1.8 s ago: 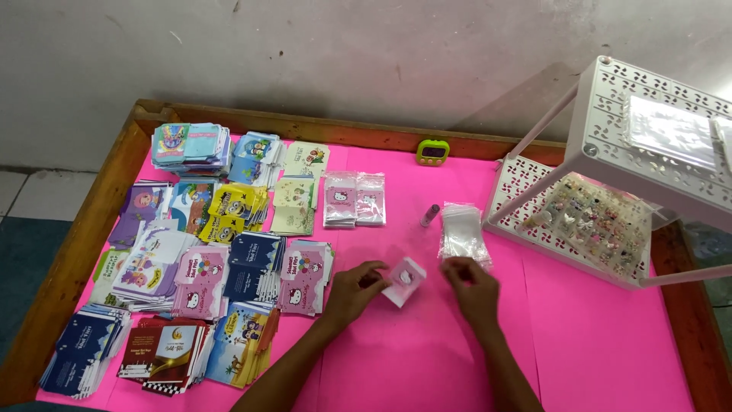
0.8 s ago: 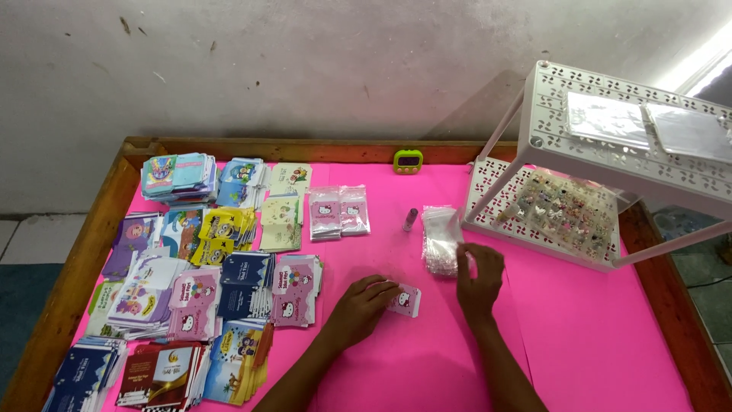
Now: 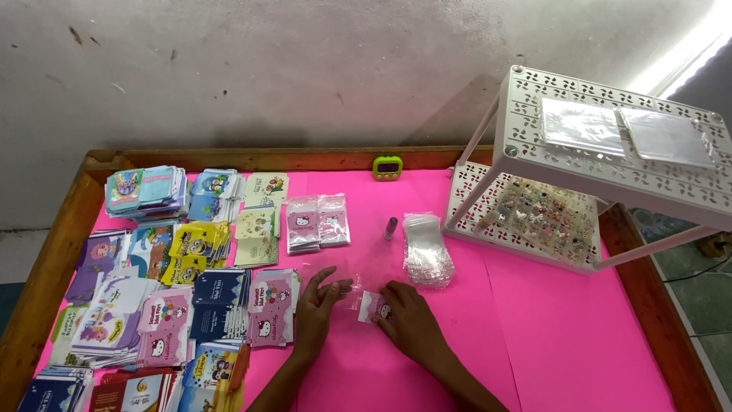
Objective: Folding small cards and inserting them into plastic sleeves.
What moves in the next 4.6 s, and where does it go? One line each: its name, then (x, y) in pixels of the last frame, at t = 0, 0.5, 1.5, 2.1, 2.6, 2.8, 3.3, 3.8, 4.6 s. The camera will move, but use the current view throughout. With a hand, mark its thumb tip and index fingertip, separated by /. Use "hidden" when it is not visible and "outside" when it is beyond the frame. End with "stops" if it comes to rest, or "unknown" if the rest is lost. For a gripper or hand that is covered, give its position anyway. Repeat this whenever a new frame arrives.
folded pink Hello Kitty card: (375, 309) (371, 314) (379, 295) (371, 304) (362, 294) (361, 295) (364, 294) (369, 285) (370, 283)
clear plastic sleeve: (343, 288) (347, 288) (350, 291) (361, 299) (358, 294) (356, 293) (359, 293) (367, 285) (371, 282)
left hand: (336, 286)/(336, 269) (339, 284)/(337, 269) (344, 285)/(342, 270) (352, 293)/(350, 274) (347, 288)/(343, 271) (348, 289)/(345, 271) (358, 298)/(347, 272) (352, 292)/(346, 279) (355, 295)/(349, 287)
right hand: (374, 318)/(382, 290) (376, 317)/(378, 299) (391, 292)/(391, 283) (380, 301)/(379, 289) (377, 300)/(385, 285) (377, 301)/(386, 288) (379, 299)/(389, 286) (388, 293)/(399, 281) (386, 296)/(399, 277)

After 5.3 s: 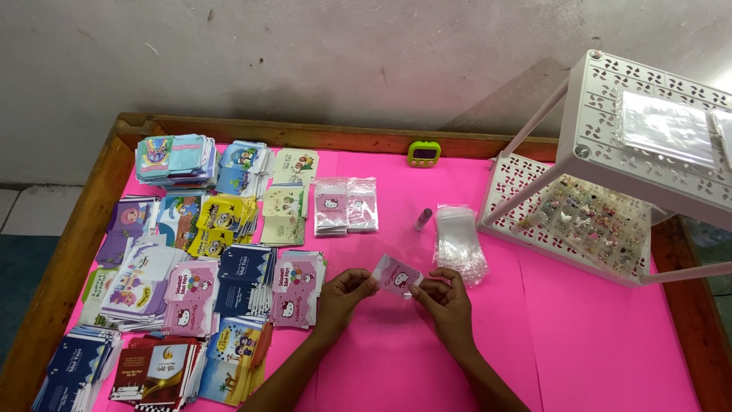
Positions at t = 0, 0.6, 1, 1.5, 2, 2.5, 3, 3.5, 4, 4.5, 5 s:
folded pink Hello Kitty card: (397, 277) (398, 276) (398, 280) (379, 280) (397, 279) (397, 279) (413, 308) (414, 313) (400, 286) stops
clear plastic sleeve: (399, 272) (400, 271) (399, 274) (379, 272) (397, 270) (397, 271) (415, 304) (416, 308) (401, 279) stops
left hand: (373, 282)/(373, 277) (373, 281)/(375, 277) (375, 285)/(376, 271) (391, 302)/(389, 284) (382, 293)/(383, 289) (382, 293)/(383, 289) (395, 312)/(392, 310) (398, 315)/(395, 313) (381, 294)/(381, 291) stops
right hand: (414, 292)/(430, 277) (416, 291)/(431, 275) (417, 289)/(431, 272) (402, 300)/(406, 283) (412, 291)/(410, 290) (411, 291)/(411, 294) (393, 310)/(392, 302) (418, 287)/(411, 292) (402, 303)/(404, 291) (422, 289)/(416, 274) (416, 289)/(413, 282)

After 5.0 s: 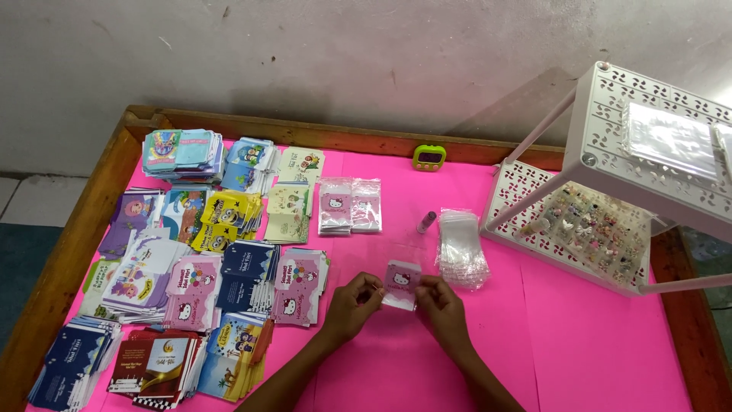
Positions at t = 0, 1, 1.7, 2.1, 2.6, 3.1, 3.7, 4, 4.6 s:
folded pink Hello Kitty card: (401, 284) (400, 270) (395, 264) (371, 219) (362, 211) stops
clear plastic sleeve: (403, 276) (400, 262) (396, 257) (371, 212) (361, 205) stops
flat pink card with white back: (297, 290) (297, 290) (297, 290) (297, 290) (297, 290) (297, 290) (297, 290) (304, 273) (299, 273)
left hand: (383, 293)/(382, 291) (386, 292)/(384, 291) (367, 281)/(360, 292) (383, 298)/(375, 308) (383, 296)/(374, 307) (385, 298)/(375, 309) (337, 265)/(327, 252) (330, 282)/(300, 269) (322, 278)/(312, 283)
right hand: (418, 290)/(415, 284) (417, 294)/(425, 278) (405, 283)/(405, 281) (383, 239)/(388, 229) (376, 224)/(378, 220) (375, 226)/(380, 218) (408, 304)/(396, 294) (399, 302)/(405, 293) (401, 300)/(402, 293)

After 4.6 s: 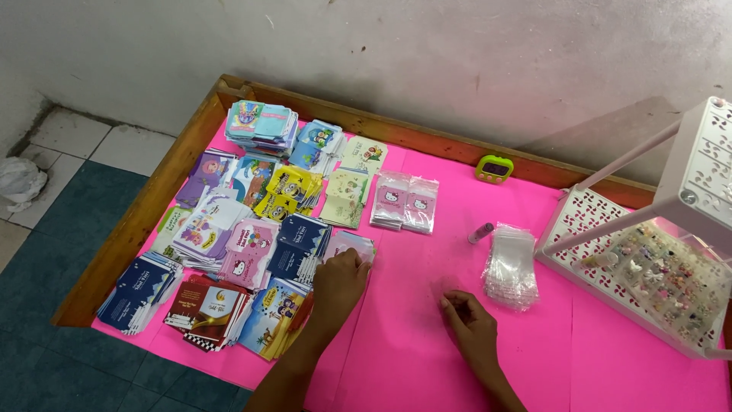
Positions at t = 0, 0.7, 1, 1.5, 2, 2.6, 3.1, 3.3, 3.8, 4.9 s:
flat pink card with white back: (347, 256) (410, 306) (423, 322) (423, 301) (426, 287) stops
small glue stick: (480, 233) (480, 233) (480, 233) (480, 233) (480, 233) (469, 260) (465, 316) (459, 321) (462, 320) (453, 297)
left hand: (368, 265)/(357, 267) (417, 282)/(409, 275) (428, 303)/(423, 296) (407, 279)/(400, 272) (426, 312)/(430, 290) (427, 309)/(432, 292) (416, 308)/(434, 297) (421, 307)/(432, 297) stops
right hand: (443, 303)/(444, 297) (461, 303)/(450, 294) (445, 306)/(445, 303) (459, 297)/(458, 299) (449, 303)/(459, 303) (460, 257)/(475, 257) (457, 316)/(462, 305) (450, 320)/(455, 307) (451, 314)/(457, 312) (440, 291)/(447, 287)

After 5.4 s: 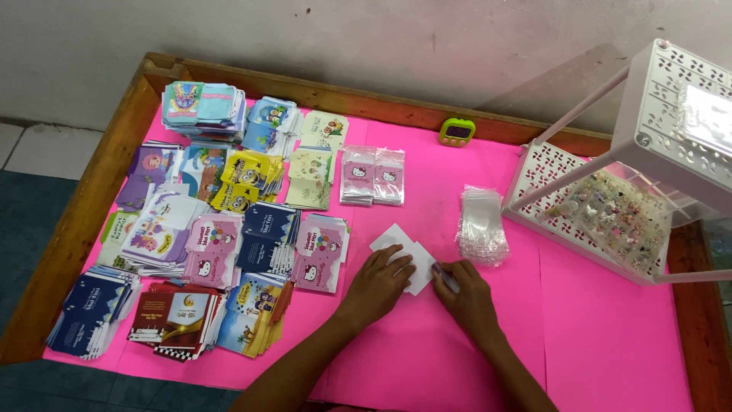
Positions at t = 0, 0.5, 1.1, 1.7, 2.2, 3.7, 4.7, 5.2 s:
small glue stick: (445, 278) (449, 276) (438, 269) (428, 258) (442, 277) (431, 263) (428, 301) (432, 294)
right hand: (434, 275)/(439, 269) (438, 273)/(444, 270) (425, 268)/(432, 261) (416, 255)/(423, 249) (433, 275)/(437, 269) (418, 262)/(426, 255) (417, 300)/(418, 291) (422, 292)/(426, 285)

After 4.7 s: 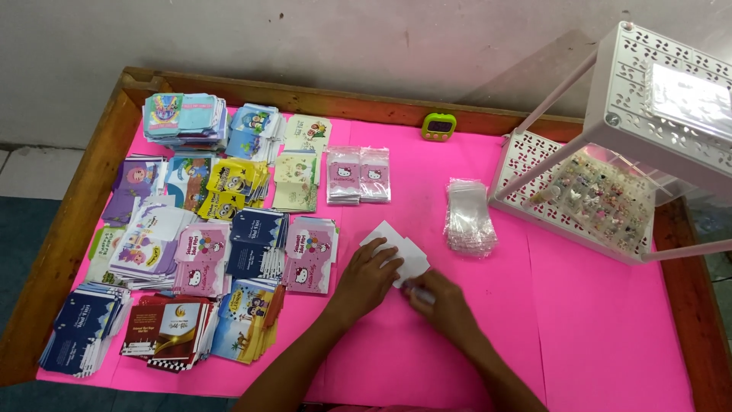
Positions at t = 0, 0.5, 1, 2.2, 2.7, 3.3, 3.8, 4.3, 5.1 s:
small glue stick: (419, 294) (423, 287) (420, 252) (432, 276) (428, 264) (418, 254) (430, 275) (432, 272) (418, 254)
right hand: (409, 294)/(409, 285) (413, 285)/(416, 279) (407, 250)/(414, 244) (422, 274)/(426, 269) (414, 263)/(421, 256) (406, 254)/(413, 248) (420, 273)/(426, 268) (423, 271)/(428, 265) (406, 254)/(413, 248)

